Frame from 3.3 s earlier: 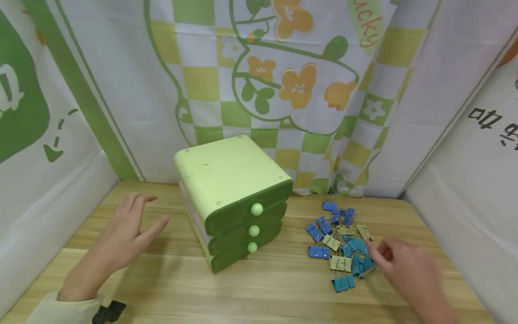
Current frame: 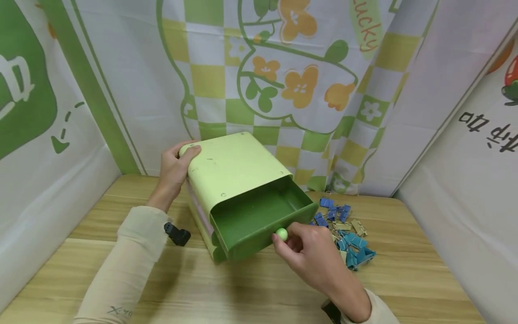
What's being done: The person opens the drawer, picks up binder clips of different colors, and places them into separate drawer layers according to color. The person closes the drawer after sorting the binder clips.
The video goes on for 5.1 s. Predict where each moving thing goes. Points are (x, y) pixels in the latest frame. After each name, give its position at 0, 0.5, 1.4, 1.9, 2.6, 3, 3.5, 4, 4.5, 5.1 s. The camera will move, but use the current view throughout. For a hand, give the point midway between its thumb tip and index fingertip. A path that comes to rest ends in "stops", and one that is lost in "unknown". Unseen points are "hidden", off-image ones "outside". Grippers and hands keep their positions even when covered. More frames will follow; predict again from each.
blue binder clip: (316, 245) (316, 245) (316, 245) (316, 245) (316, 245) (311, 246) (310, 236) (321, 216) (326, 190) (293, 198)
right hand: (272, 242) (275, 250) (315, 243) (311, 228) (305, 237) (307, 234) (308, 225) (315, 208) (324, 183) (296, 186)

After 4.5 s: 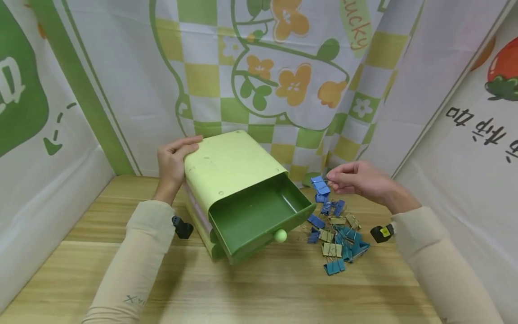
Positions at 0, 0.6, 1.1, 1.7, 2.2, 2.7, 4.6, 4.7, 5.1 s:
blue binder clip: (321, 185) (288, 193) (251, 220) (232, 239) stops
right hand: (318, 179) (291, 182) (254, 204) (233, 221) (243, 220) (293, 220) unknown

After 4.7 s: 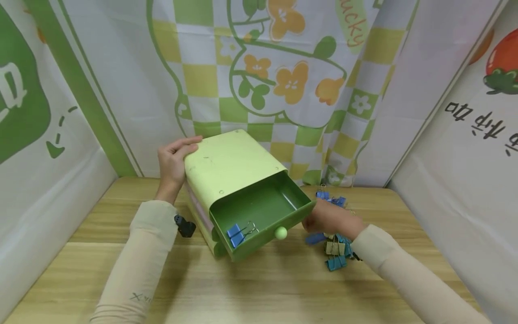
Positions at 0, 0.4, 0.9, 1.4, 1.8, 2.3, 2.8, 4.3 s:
blue binder clip: hidden (307, 231) (319, 185) (306, 172) (277, 198) (253, 224) (247, 230) (247, 231)

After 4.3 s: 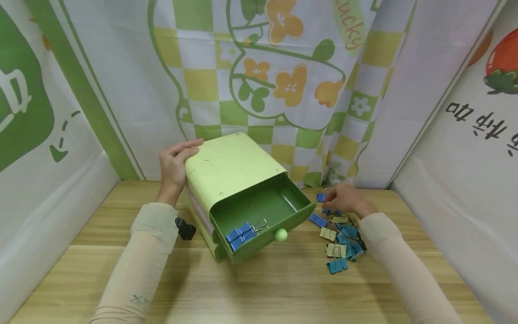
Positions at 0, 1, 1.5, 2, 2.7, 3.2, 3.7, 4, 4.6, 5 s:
blue binder clip: (318, 221) (313, 214) (311, 188) (313, 176) (282, 201) (265, 218) (258, 226) stops
right hand: (314, 206) (308, 205) (310, 184) (313, 171) (281, 191) (264, 210) (259, 217) (261, 216) (292, 175) (320, 176)

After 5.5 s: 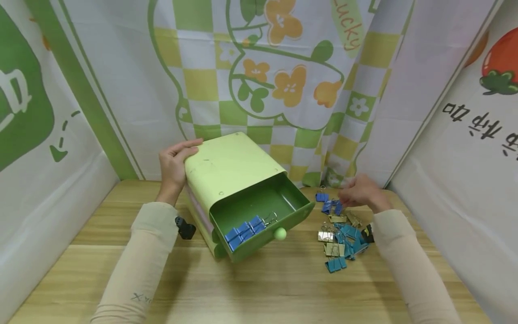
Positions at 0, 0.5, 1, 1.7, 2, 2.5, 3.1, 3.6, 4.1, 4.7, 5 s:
blue binder clip: (327, 207) (327, 207) (329, 206) (325, 205) (325, 211) (321, 211) (317, 206) (320, 189) (319, 177) (296, 184) (283, 199)
right hand: (330, 196) (329, 201) (329, 198) (324, 197) (324, 205) (319, 205) (315, 199) (320, 185) (321, 172) (301, 175) (286, 187)

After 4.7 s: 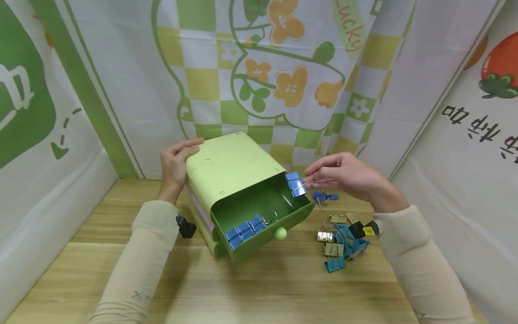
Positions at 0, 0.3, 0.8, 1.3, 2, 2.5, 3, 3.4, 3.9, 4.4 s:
blue binder clip: (296, 184) (284, 199) (275, 211) (268, 217) stops
blue binder clip: (332, 197) (332, 197) (332, 197) (332, 197) (332, 197) (332, 197) (327, 196) (324, 198) stops
right hand: (301, 175) (287, 186) (276, 198) (270, 206) (292, 176) (319, 183) (321, 204) stops

